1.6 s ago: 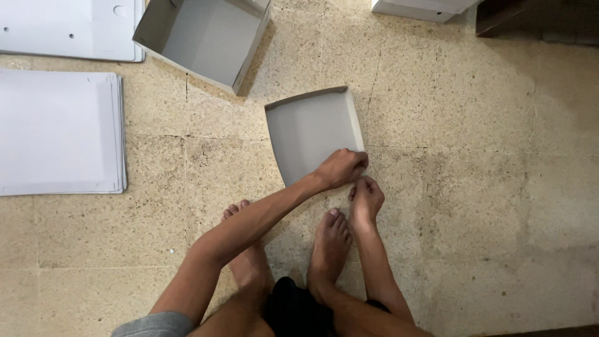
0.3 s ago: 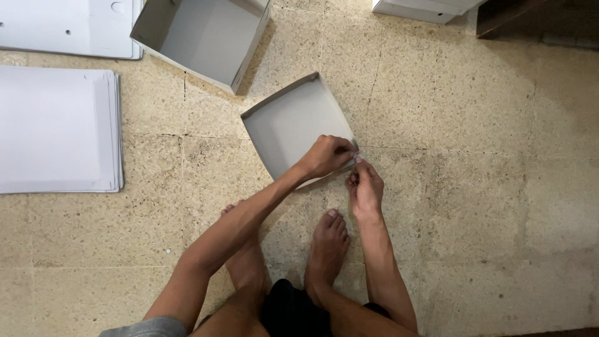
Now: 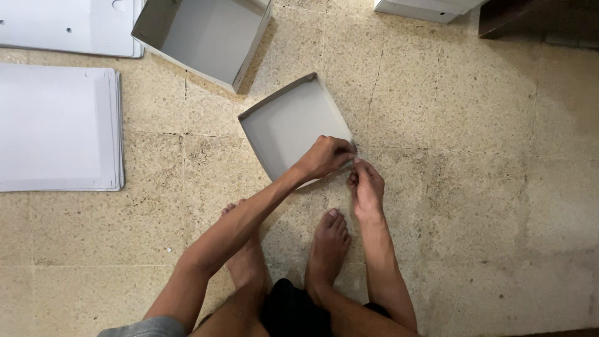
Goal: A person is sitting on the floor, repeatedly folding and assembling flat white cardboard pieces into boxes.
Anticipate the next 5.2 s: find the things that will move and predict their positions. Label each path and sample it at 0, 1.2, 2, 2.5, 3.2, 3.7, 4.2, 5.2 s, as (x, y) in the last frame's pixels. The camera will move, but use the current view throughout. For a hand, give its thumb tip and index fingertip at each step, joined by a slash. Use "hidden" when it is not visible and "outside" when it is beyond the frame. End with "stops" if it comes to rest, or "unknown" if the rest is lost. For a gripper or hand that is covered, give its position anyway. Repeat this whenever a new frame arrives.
shallow white cardboard box lid: (296, 129) (291, 141) (291, 142) (294, 140) (295, 139) (295, 138) (294, 138) (298, 155)
left hand: (354, 156)/(356, 155) (340, 172)/(345, 170) (338, 177)/(337, 177) (291, 189)/(285, 172) (259, 185)/(255, 176) (257, 183)/(255, 175) (255, 180)/(248, 171) (264, 107)/(277, 104)
right hand: (355, 159)/(354, 165) (356, 167)/(342, 169) (345, 184)/(344, 161) (330, 186)/(327, 178) (330, 184)/(328, 181) (330, 184)/(328, 182) (328, 190)/(331, 176) (341, 116)/(337, 111)

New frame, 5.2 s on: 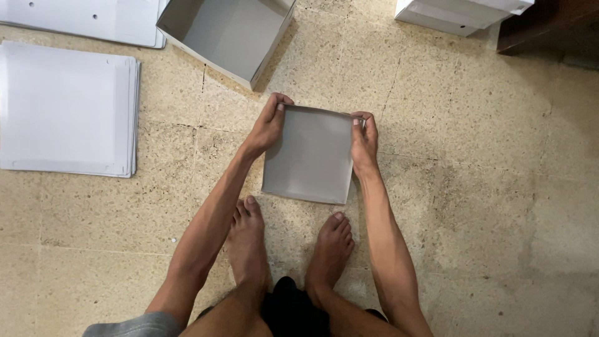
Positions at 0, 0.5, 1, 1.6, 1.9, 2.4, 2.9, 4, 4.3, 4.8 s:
shallow white cardboard box lid: (311, 154) (310, 157) (319, 150) (326, 115) (296, 115) (341, 129) (362, 139) (331, 145) (329, 144) (331, 134)
deep cardboard box base: (227, 33) (227, 33) (227, 33) (227, 33) (227, 33) (227, 33) (278, 93) hidden hidden hidden
left hand: (281, 104)/(295, 102) (278, 103)/(288, 104) (288, 101)/(286, 86) (296, 148)/(307, 138) (280, 155)/(275, 134) (232, 71)/(198, 77) (257, 130)/(235, 100) (289, 161)/(279, 143) (286, 158)/(279, 142) (287, 146)/(276, 126)
right hand: (357, 119)/(354, 114) (355, 122)/(352, 121) (366, 126)/(372, 106) (303, 191)/(285, 182) (348, 157)/(382, 118) (380, 147)/(380, 136) (401, 159)/(402, 145) (364, 173)/(367, 166) (366, 170)/(366, 161) (372, 159)/(370, 155)

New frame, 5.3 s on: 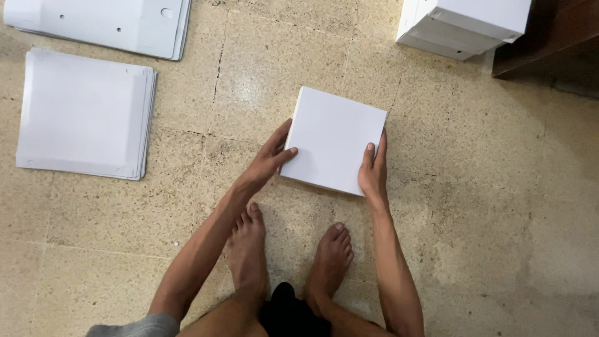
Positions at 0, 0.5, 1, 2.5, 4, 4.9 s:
shallow white cardboard box lid: (335, 140) (337, 131) (328, 67) outside stops
cardboard box blank with holes: (97, 18) (97, 18) (97, 18) (97, 18) hidden outside
left hand: (299, 151)/(290, 119) (318, 177)/(316, 153) (318, 114)/(331, 93) outside unknown
right hand: (371, 146)/(384, 129) (415, 165)/(403, 155) (402, 157)/(404, 150) (376, 146)/(383, 138) (373, 146)/(384, 138) (379, 137)/(381, 121)

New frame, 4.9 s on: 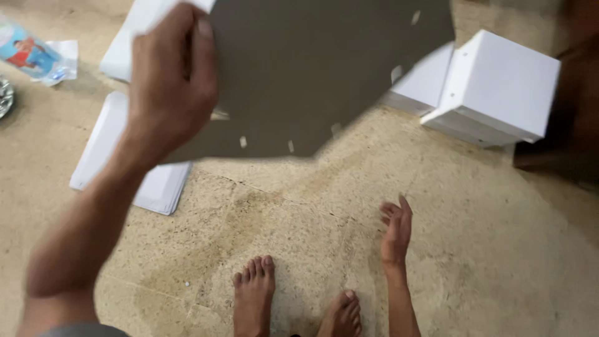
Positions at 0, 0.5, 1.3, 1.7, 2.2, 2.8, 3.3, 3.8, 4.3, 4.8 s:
cardboard box blank with holes: (304, 66) (327, 222) (338, 221) (341, 223) (344, 225) (338, 224) stops
left hand: (207, 22)/(196, 62) (273, 211)/(274, 204) (305, 233)/(306, 200) (321, 253)/(326, 212) (316, 243)/(318, 205) (319, 176)/(316, 172) (307, 172)/(297, 163) (333, 201)/(319, 191) (338, 238)/(336, 201) (293, 216)/(291, 188)
right hand: (401, 214)/(404, 197) (390, 241)/(388, 233) (369, 239)/(382, 219) (371, 242)/(383, 218) (374, 244)/(391, 224) (326, 225)/(334, 198) (316, 222)/(323, 198) (321, 226)/(325, 204) (360, 226)/(356, 212) (403, 222)/(416, 217)

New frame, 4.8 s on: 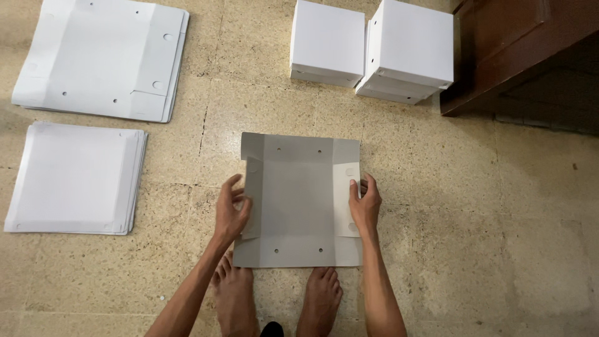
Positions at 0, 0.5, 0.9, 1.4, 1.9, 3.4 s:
cardboard box blank with holes: (299, 200) (299, 201) (295, 202) (291, 212) stops
left hand: (249, 200)/(241, 174) (336, 150)/(341, 127) (334, 137)/(336, 143) (336, 170)/(331, 163) (329, 176)/(326, 177) (328, 185)/(334, 177)
right hand: (352, 182)/(364, 175) (353, 169)/(351, 168) (355, 174)/(350, 176) (345, 177)/(341, 184) (330, 176)/(330, 183) (332, 173)/(327, 176)

